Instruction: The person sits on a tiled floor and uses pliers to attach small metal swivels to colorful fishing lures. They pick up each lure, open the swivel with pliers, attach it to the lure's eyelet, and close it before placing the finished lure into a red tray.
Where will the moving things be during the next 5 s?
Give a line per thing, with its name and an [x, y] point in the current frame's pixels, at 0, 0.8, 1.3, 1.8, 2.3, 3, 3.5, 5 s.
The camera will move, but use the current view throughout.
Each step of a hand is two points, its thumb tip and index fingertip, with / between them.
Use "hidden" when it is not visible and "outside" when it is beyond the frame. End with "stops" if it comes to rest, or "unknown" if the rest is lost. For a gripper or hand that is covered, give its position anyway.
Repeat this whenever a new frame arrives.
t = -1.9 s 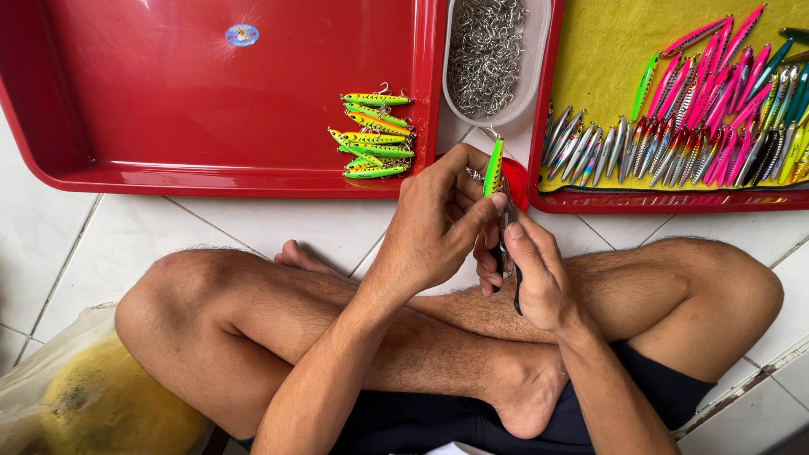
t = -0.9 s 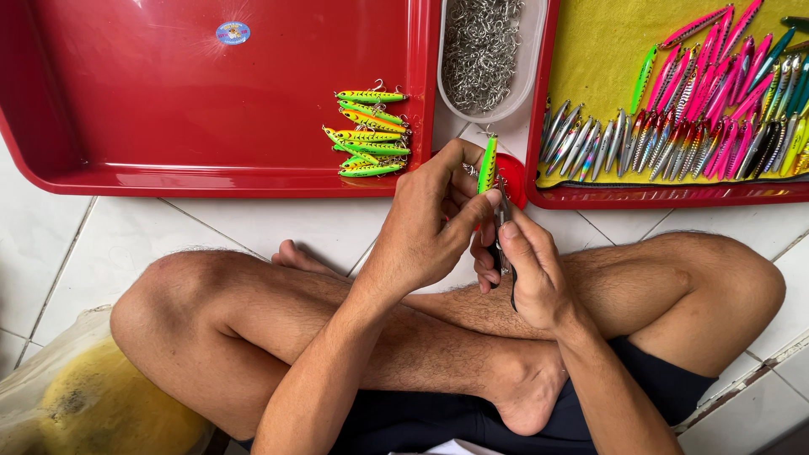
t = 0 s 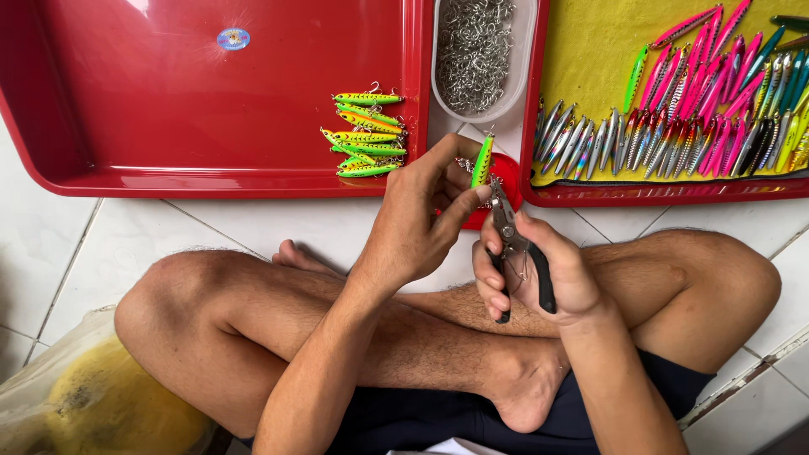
black-handled pliers: [513, 240] [504, 232] [506, 238] [512, 238] [491, 233] [514, 215] [709, 120] [522, 260]
green and yellow spotted lure: [482, 163] [485, 162] [484, 161] [489, 165] [410, 138] [373, 103] hidden hidden
green and yellow lure with orange belly: hidden hidden hidden hidden hidden hidden [375, 109] [394, 129]
left hand: [484, 190]/[487, 163] [489, 187]/[499, 160] [484, 186]/[496, 159] [482, 187]/[494, 158] [405, 170]/[398, 135] [345, 111]/[367, 111] [349, 113]/[376, 113] [395, 135]/[414, 102]
right hand: [518, 212]/[489, 247] [510, 213]/[479, 240] [510, 213]/[479, 240] [516, 219]/[484, 248] [483, 219]/[465, 220] [512, 206]/[488, 206] [666, 127]/[671, 92] [506, 279]/[522, 246]

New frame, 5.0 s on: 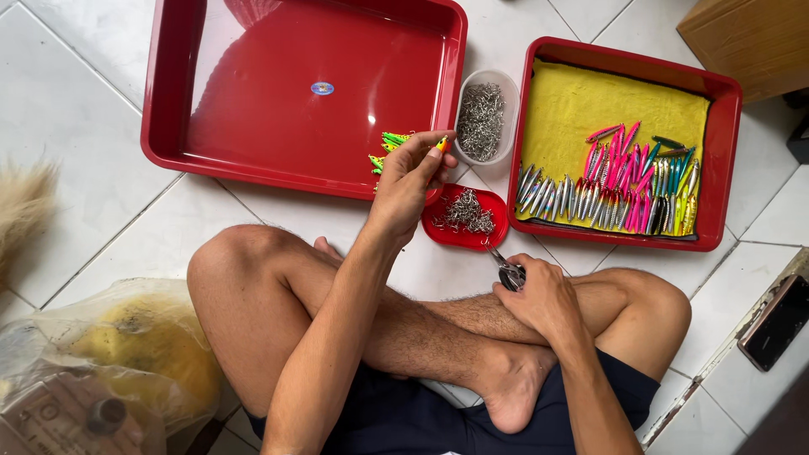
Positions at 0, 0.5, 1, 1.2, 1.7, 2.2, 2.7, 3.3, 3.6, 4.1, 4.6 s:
black-handled pliers: [509, 272] [537, 272] [519, 229] [530, 200] [548, 201] [539, 206] [563, 211] [541, 233] [537, 234] [527, 212] [510, 219]
green and yellow lure with orange belly: [439, 147] [490, 219] [468, 173] [476, 172] [487, 183] [493, 187] [496, 182] [491, 189] [487, 188] [478, 174] [475, 176]
left hand: [439, 150]/[454, 132] [500, 236]/[504, 228] [499, 187]/[502, 181] [510, 192]/[509, 183] [521, 211]/[522, 201] [525, 218]/[530, 209] [530, 206]/[534, 191] [520, 202]/[521, 201] [522, 201]/[521, 204] [508, 183]/[509, 184] [507, 184]/[506, 184]
right hand: [497, 284]/[508, 264] [546, 277]/[521, 270] [516, 246]/[498, 228] [511, 204]/[508, 191] [520, 207]/[529, 200] [518, 223]/[522, 209] [525, 208]/[548, 204] [520, 204]/[522, 216] [519, 206]/[521, 216] [538, 222]/[503, 216] [521, 219]/[486, 224]

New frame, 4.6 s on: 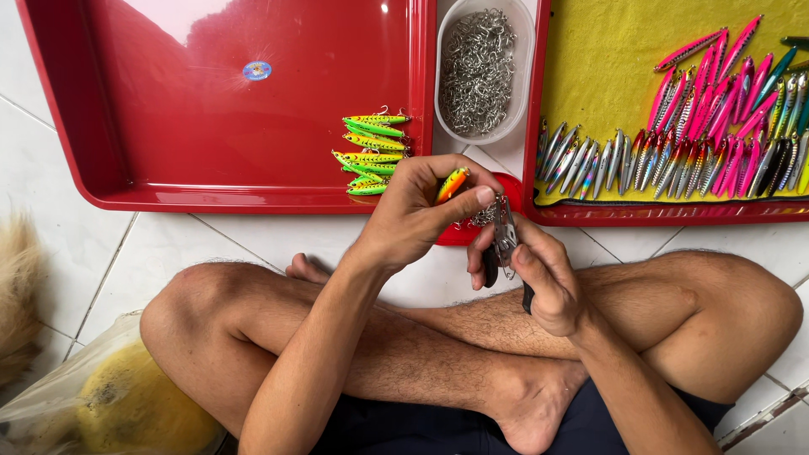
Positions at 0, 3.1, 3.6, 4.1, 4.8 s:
black-handled pliers: [506, 243] [501, 251] [501, 250] [502, 249] [534, 211]
green and yellow lure with orange belly: [451, 186] hidden hidden [460, 186] [477, 165]
right hand: [517, 248]/[475, 246] [514, 250]/[469, 258] [515, 250]/[470, 260] [518, 249]/[477, 267] [547, 207]/[508, 220]

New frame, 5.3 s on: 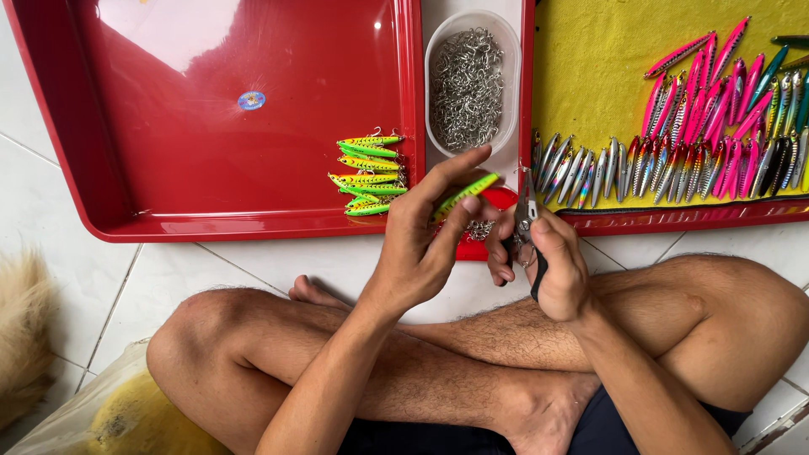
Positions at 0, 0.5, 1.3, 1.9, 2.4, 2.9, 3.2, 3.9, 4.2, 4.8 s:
black-handled pliers: [527, 221] [505, 234] [501, 240] [512, 250] [522, 252] [508, 235] [508, 245] [502, 231] [498, 240] [486, 274]
green and yellow lure with orange belly: [465, 196] [464, 206] [460, 211] [459, 212] [461, 215] [470, 215] [463, 214] [469, 206] [454, 199] [342, 217]
left hand: [473, 194]/[483, 151] [467, 198]/[474, 193] [482, 199]/[482, 200] [481, 196]/[488, 189] [484, 202]/[489, 197] [488, 203]/[489, 194] [483, 201]/[487, 194] [477, 203]/[483, 196] [457, 196]/[462, 174] [354, 192]/[357, 183]
right hand: [535, 221]/[504, 236] [514, 230]/[482, 244] [506, 233]/[478, 249] [521, 224]/[495, 252] [530, 228]/[496, 264] [522, 230]/[505, 246] [513, 236]/[483, 259] [514, 233]/[491, 252] [496, 232]/[468, 242] [471, 288]/[483, 259]

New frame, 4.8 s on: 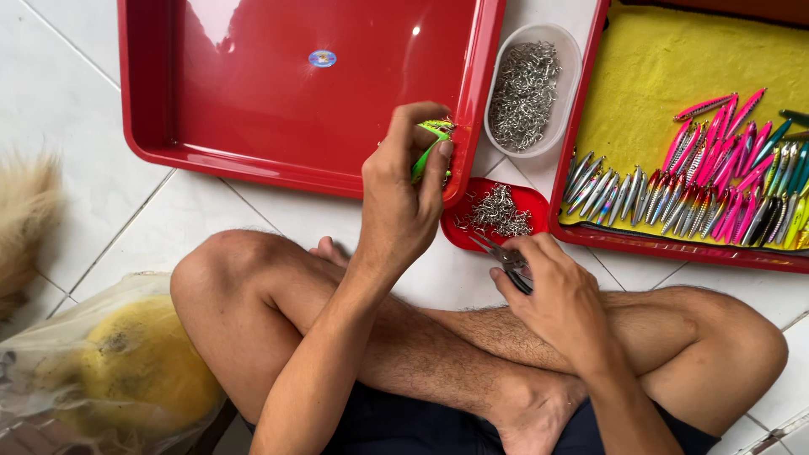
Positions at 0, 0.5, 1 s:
black-handled pliers: [511, 262] [494, 224] [579, 274]
green and yellow lure with orange belly: [425, 161] [402, 146] [489, 208]
left hand: [443, 138]/[448, 131] [421, 143]/[419, 91] [500, 227]/[540, 171]
right hand: [495, 271]/[509, 248] [480, 230]/[498, 213] [555, 283]/[549, 265]

